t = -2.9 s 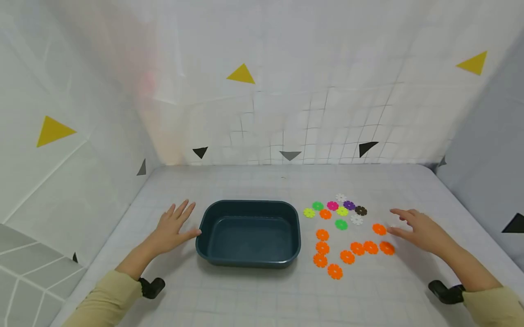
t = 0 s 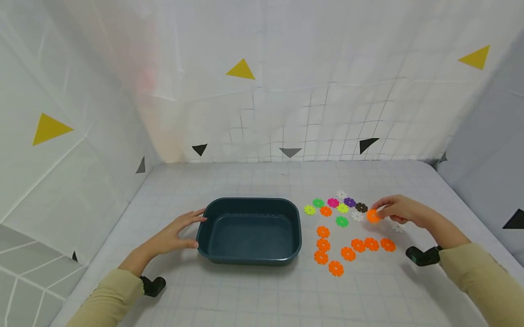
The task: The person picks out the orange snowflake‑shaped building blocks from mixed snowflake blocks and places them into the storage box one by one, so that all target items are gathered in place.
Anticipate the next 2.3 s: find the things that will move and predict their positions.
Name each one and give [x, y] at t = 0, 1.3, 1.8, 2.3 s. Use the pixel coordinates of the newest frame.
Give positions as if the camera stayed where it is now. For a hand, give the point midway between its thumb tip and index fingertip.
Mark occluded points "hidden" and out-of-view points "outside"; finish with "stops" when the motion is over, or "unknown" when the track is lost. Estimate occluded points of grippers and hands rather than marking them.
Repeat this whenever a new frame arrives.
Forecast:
orange snowflake block: [373, 216] [347, 187] [329, 183] [311, 178]
right hand: [379, 214] [355, 186] [337, 180] [319, 176]

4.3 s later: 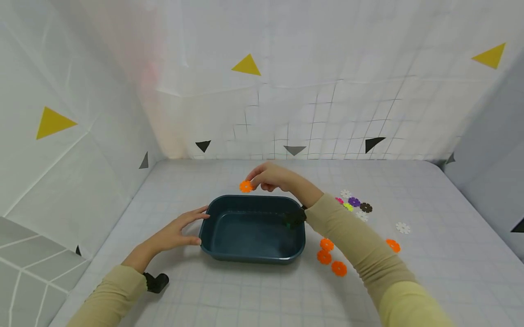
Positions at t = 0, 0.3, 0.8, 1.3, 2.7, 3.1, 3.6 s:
orange snowflake block: [246, 186] [239, 190] [231, 198] [228, 205] [229, 222] stops
right hand: [254, 183] [247, 187] [238, 195] [236, 201] [236, 219] [234, 223] [236, 212]

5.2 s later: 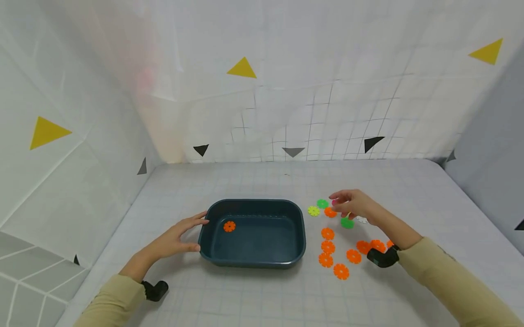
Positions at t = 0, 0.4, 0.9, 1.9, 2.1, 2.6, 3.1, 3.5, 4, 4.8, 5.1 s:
orange snowflake block: [330, 213] [330, 213] [329, 212] [328, 216] [328, 217] [330, 213] [330, 205] [324, 199] [308, 195] [274, 194] [263, 196]
right hand: [336, 203] [337, 208] [334, 215] [333, 216] [334, 217] [336, 210] [336, 204] [330, 198] [315, 194] [281, 191] [270, 194]

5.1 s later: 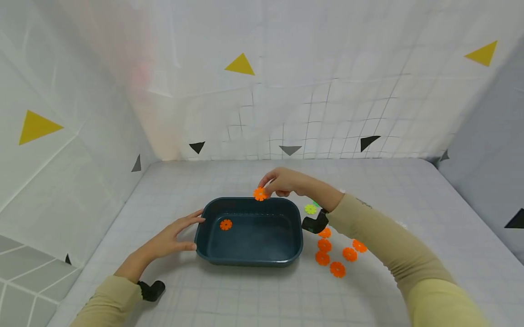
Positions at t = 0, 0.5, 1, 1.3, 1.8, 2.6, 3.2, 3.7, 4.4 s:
orange snowflake block: [260, 194] [246, 203] [242, 210] [242, 215] [242, 221] stops
right hand: [268, 193] [254, 201] [250, 209] [249, 214] [248, 219] [244, 224] [244, 223] [259, 199] [320, 204]

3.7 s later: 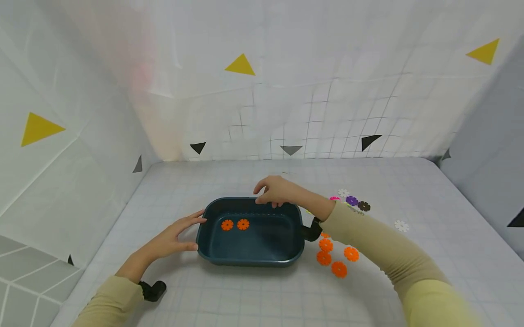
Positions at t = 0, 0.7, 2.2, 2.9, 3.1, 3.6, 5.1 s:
orange snowflake block: [392, 243] [392, 243] [392, 243] [392, 243] [390, 244] [390, 243] [384, 219]
right hand: [261, 199] [321, 204] [387, 233] [395, 242] [395, 244] [394, 244] [389, 216]

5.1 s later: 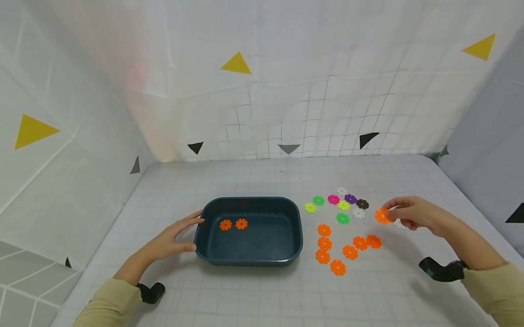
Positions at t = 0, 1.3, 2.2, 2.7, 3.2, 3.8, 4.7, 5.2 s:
orange snowflake block: [382, 216] [336, 195] [301, 195] [286, 197] [274, 204] [259, 210] [254, 221] [260, 222]
right hand: [388, 213] [343, 193] [308, 194] [295, 196] [282, 202] [267, 207] [260, 216] [265, 218]

